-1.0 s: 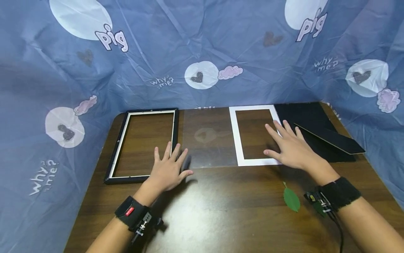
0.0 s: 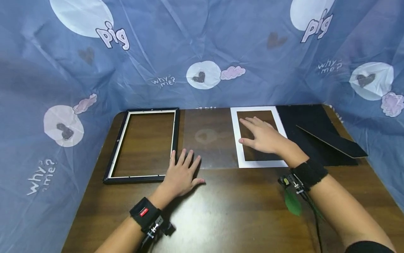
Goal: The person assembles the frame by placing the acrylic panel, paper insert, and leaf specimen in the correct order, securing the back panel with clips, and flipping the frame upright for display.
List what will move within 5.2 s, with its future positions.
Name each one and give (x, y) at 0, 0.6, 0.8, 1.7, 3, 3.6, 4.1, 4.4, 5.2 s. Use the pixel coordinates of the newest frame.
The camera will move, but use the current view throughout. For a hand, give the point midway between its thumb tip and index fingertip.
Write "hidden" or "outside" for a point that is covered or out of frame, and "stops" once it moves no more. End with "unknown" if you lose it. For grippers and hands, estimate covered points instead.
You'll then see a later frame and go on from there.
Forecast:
clear acrylic sheet: (209, 137) (209, 137) (207, 139) (207, 148) (207, 146) (208, 142) (212, 140) (219, 140) (226, 144)
left hand: (201, 166) (200, 169) (198, 169) (192, 176) (192, 176) (194, 172) (170, 157) (172, 160) (179, 161)
right hand: (236, 129) (226, 121) (225, 122) (222, 120) (222, 111) (221, 128) (229, 132) (235, 133) (244, 137)

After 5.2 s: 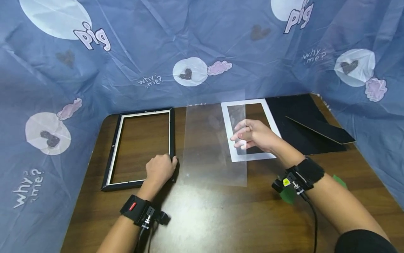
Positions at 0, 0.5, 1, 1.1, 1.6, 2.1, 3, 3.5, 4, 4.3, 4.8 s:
black picture frame: (142, 148) (152, 146) (156, 147) (156, 146) (155, 144) (154, 143) (162, 144) (183, 145) (192, 142) stops
clear acrylic sheet: (215, 141) (222, 139) (228, 137) (228, 136) (225, 135) (226, 136) (222, 133) (222, 136) (218, 137) (201, 137) (192, 140)
left hand: (172, 160) (180, 159) (181, 171) (180, 175) (182, 175) (177, 175) (185, 176) (207, 177) (214, 172) (206, 180) (161, 162)
right hand: (233, 132) (240, 131) (247, 131) (248, 131) (243, 132) (242, 132) (242, 131) (242, 127) (236, 125) (222, 124) (209, 123)

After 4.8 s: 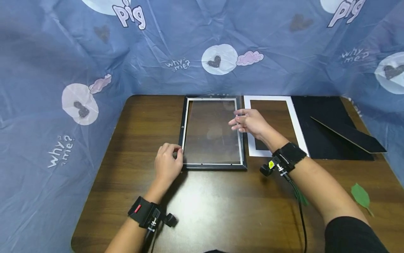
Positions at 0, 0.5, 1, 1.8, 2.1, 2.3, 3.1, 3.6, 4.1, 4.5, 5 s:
left hand: (181, 148) (186, 145) (187, 147) (187, 147) (187, 148) (186, 149) (188, 152) (192, 160) stops
right hand: (232, 116) (228, 116) (230, 119) (232, 119) (231, 120) (231, 123) (218, 110) (204, 105) (205, 105) (205, 106) (214, 105)

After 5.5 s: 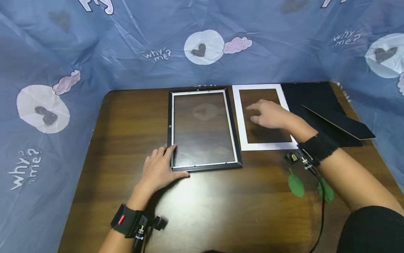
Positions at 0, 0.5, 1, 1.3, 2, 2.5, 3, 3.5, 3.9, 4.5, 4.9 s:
green leaf: (296, 186) (296, 186) (310, 191) (306, 191) (254, 150) (222, 118) (209, 103) (204, 102) stops
left hand: (182, 157) (201, 160) (212, 165) stops
right hand: (244, 115) (278, 157) (284, 166) (282, 167) (255, 137) (230, 113) (217, 101) (210, 100) (209, 103) (224, 102) (271, 136)

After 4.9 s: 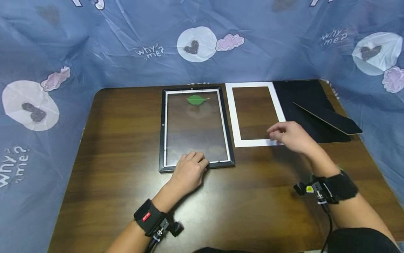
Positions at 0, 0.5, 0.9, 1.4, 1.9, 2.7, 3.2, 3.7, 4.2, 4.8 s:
green leaf: (320, 182) (321, 182) (320, 184) (301, 175) (262, 160) (213, 138) (210, 141) (210, 143) stops
right hand: (264, 132) (306, 160) (305, 165) (290, 156) (255, 142) (214, 125) (212, 129) (213, 127) (266, 142) (346, 173)

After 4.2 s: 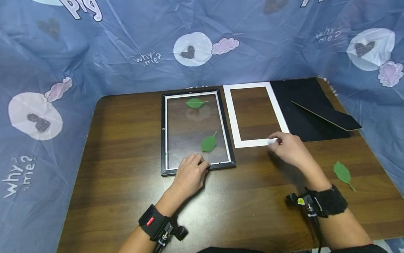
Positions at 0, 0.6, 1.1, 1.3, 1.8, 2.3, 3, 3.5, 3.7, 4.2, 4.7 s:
green leaf: (342, 173) (342, 173) (341, 172) (340, 170) (313, 148) (250, 139) (197, 138) (187, 126) (185, 127) (179, 128) (179, 127)
right hand: (264, 141) (346, 170) (343, 178) (343, 176) (312, 156) (257, 143) (205, 140) (192, 130) (190, 130) (183, 133) (183, 132)

